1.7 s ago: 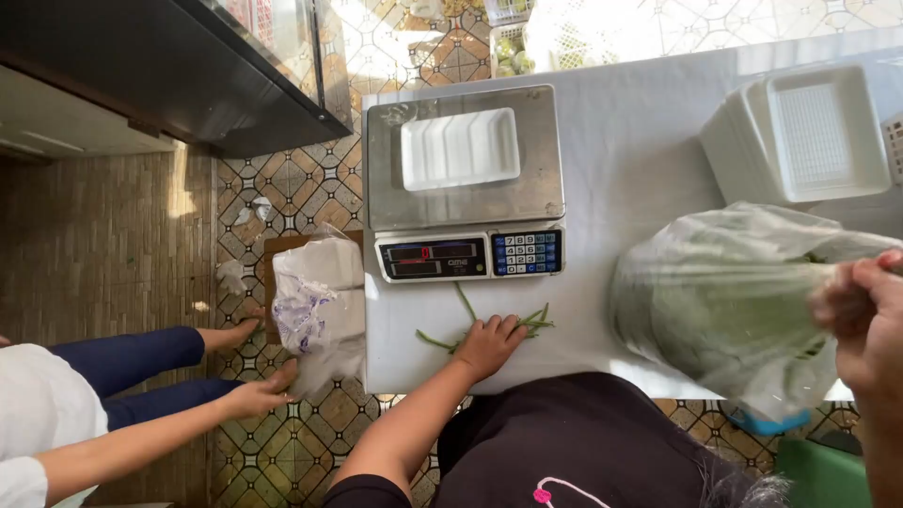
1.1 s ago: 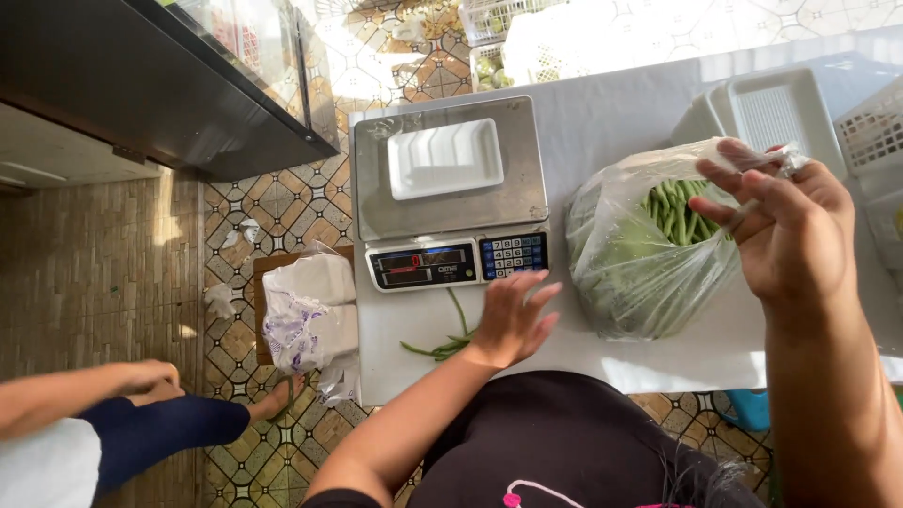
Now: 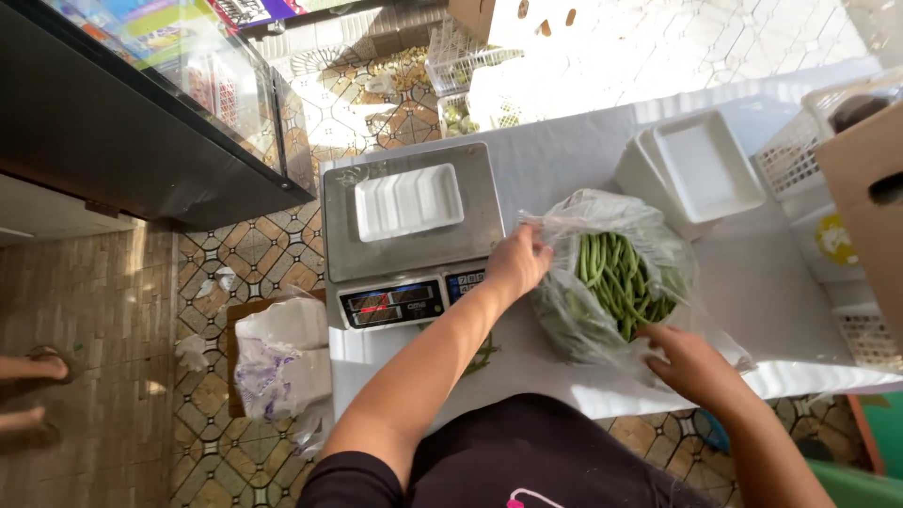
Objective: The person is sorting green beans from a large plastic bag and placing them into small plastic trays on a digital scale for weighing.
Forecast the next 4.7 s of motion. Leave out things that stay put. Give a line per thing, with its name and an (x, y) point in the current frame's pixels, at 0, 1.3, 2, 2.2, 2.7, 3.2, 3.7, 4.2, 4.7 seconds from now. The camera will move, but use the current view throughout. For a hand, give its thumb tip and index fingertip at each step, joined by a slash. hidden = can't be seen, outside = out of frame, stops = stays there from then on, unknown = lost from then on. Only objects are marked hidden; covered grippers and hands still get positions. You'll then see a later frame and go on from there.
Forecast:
clear plastic bag of green beans: (615, 279) (610, 260) stops
bunch of green beans: hidden (626, 232) (696, 261) (695, 280) (581, 263) (475, 279) (420, 287) (421, 289) (433, 287)
left hand: (548, 247)/(540, 232) (560, 343)/(566, 325) (583, 328)/(588, 321) (588, 333)/(591, 327) (557, 249)/(577, 230) (456, 258)/(477, 249) (395, 265)/(420, 243) (398, 266)/(413, 256) (416, 263)/(432, 254)
right hand: (645, 360)/(633, 337) (623, 265)/(624, 249) (744, 281)/(744, 265) (746, 288)/(739, 278) (643, 309)/(632, 289) (591, 271)/(593, 255) (473, 330)/(468, 327) (624, 275)/(623, 263) (601, 269)/(608, 263)

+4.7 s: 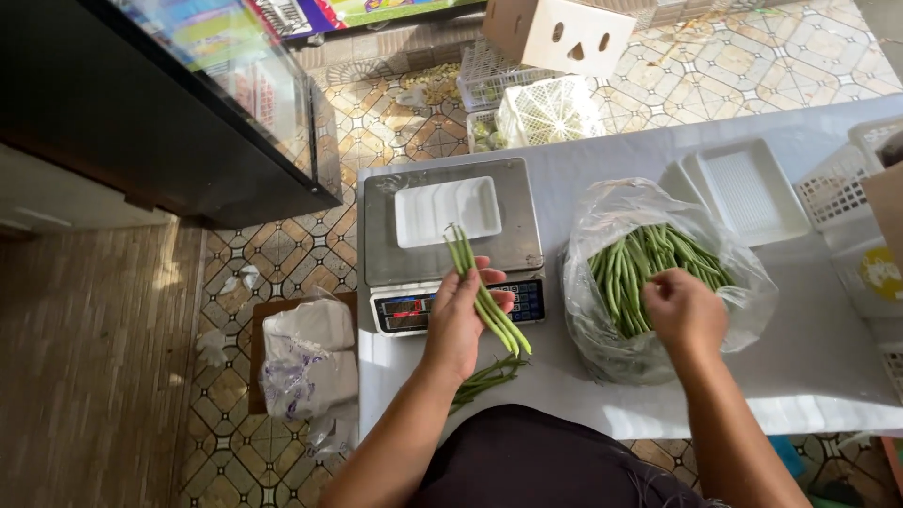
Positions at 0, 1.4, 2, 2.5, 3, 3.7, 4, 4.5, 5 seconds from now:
bunch of green beans: (484, 296) (490, 301) (496, 310) (516, 312) (509, 319) (537, 318) (539, 306) (529, 297) (543, 306)
left hand: (470, 271)/(484, 264) (480, 279)/(492, 273) (487, 288)/(497, 284) (511, 290)/(522, 288) (501, 298)/(514, 294) (536, 299)/(546, 292) (538, 287)/(543, 274) (524, 275)/(525, 271) (548, 291)/(548, 274)
right hand: (645, 289)/(651, 284) (653, 266)/(639, 258) (620, 255)/(632, 261) (621, 281)/(636, 277) (645, 260)/(658, 282) (755, 273)/(749, 265) (681, 286)/(679, 266) (564, 299)/(569, 292) (557, 288)/(559, 276)

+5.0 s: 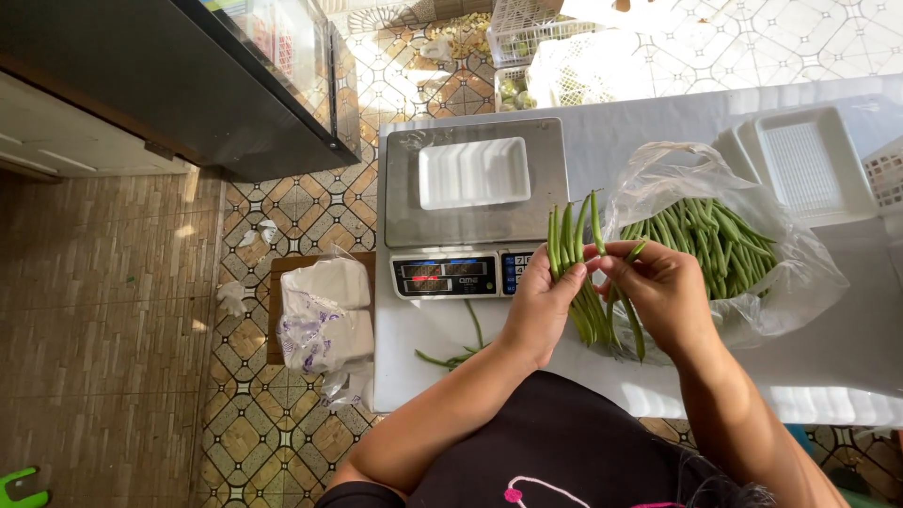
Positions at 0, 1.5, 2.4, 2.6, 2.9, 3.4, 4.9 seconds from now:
bunch of green beans: (578, 279) (570, 290) (559, 281) (560, 281) (548, 286) (536, 297) (585, 288)
left hand: (585, 264)/(585, 245) (569, 261)/(573, 256) (566, 263)/(569, 262) (573, 266)/(572, 262) (551, 264)/(554, 255) (533, 268)/(538, 261) (585, 263)/(586, 248)
right hand: (597, 262)/(599, 249) (615, 267)/(618, 246) (574, 246)/(567, 242) (566, 251)/(564, 248) (658, 238)/(659, 230) (623, 234)/(650, 214) (598, 268)/(595, 252)

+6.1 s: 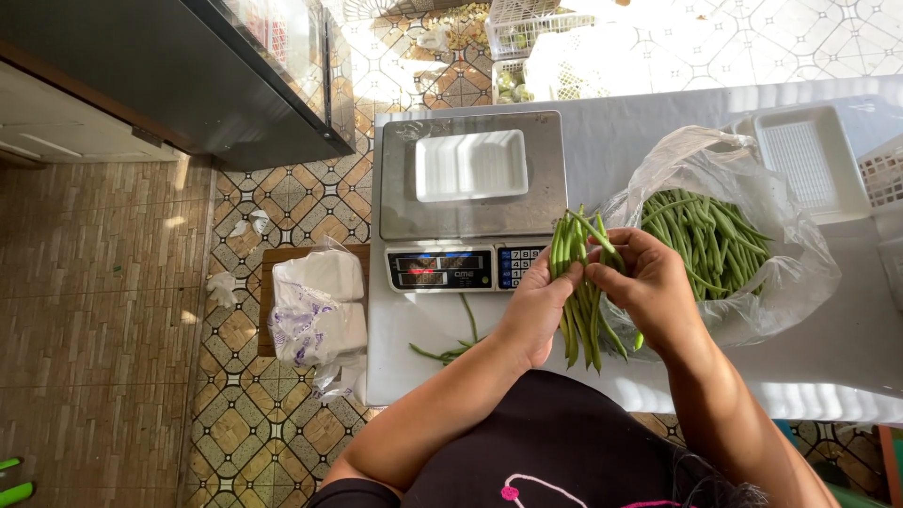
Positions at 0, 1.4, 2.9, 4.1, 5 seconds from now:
bunch of green beans: (580, 288) (583, 289) (563, 282) (466, 226) (467, 170)
left hand: (582, 260)/(585, 241) (580, 261)/(581, 251) (567, 259)/(554, 248) (453, 198)/(459, 202) (440, 197)/(442, 177)
right hand: (587, 270)/(590, 244) (581, 257)/(593, 245) (565, 256)/(574, 247) (455, 252)/(462, 238) (475, 172)/(470, 151)

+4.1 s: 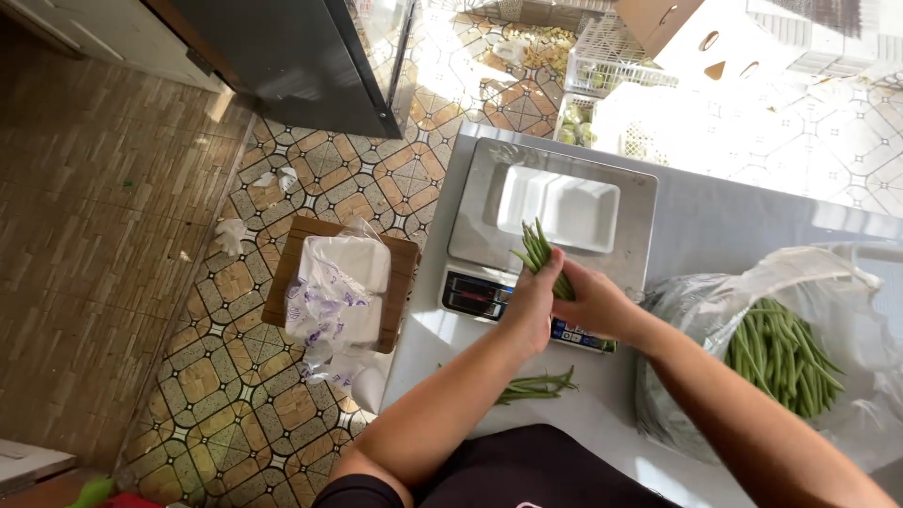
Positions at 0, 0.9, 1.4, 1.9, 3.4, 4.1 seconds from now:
bunch of green beans: (556, 277) (553, 210) (559, 211) (555, 209) (546, 203) (569, 211)
left hand: (559, 249)/(554, 249) (516, 229)/(523, 209) (537, 195)/(541, 193) (505, 193)/(505, 188) (513, 177)/(510, 163) (542, 222)/(551, 181)
right hand: (542, 303)/(549, 289) (568, 219)/(566, 195) (604, 237)/(604, 221) (598, 228)/(599, 229) (557, 222)/(562, 183) (690, 264)/(693, 233)

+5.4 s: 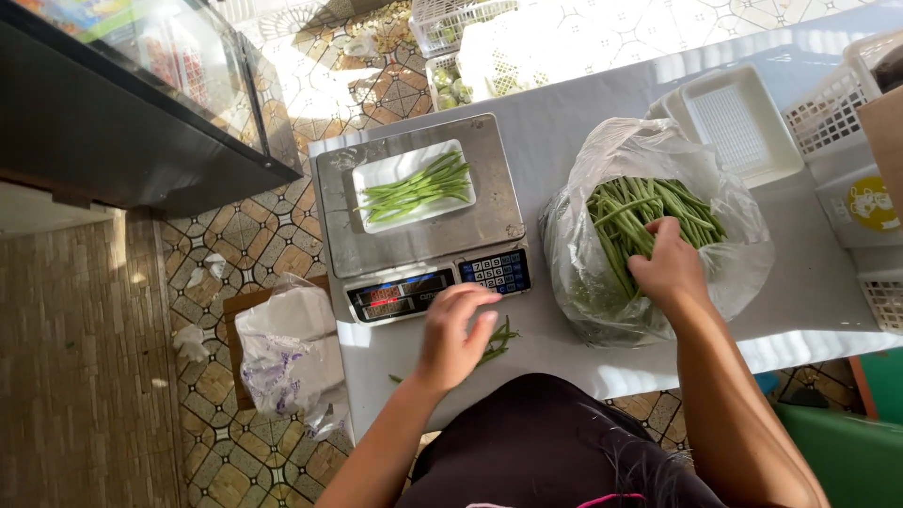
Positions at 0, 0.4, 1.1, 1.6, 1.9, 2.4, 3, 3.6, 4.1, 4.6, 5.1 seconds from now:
bunch of green beans: hidden (671, 269) (742, 216) (641, 260) (635, 254) (631, 251) (617, 243) (599, 252) (590, 251) (592, 247) (583, 242)
left hand: (491, 310)/(498, 299) (632, 301)/(661, 272) (656, 216)/(662, 199) (617, 168)/(635, 174) (602, 167)/(621, 166) (545, 171)/(563, 165) (591, 206)/(597, 187) (570, 206)/(591, 195) (559, 212)/(576, 202) (549, 212)/(563, 205) (542, 210)/(555, 205)
right hand: (636, 261)/(649, 234) (677, 261)/(689, 229) (738, 233)/(746, 200) (621, 247)/(619, 224) (626, 227)/(621, 220) (646, 220)/(630, 222) (601, 215)/(597, 203) (571, 234)/(576, 216) (566, 221)/(573, 214) (570, 223)/(578, 220) (555, 220)/(556, 224)

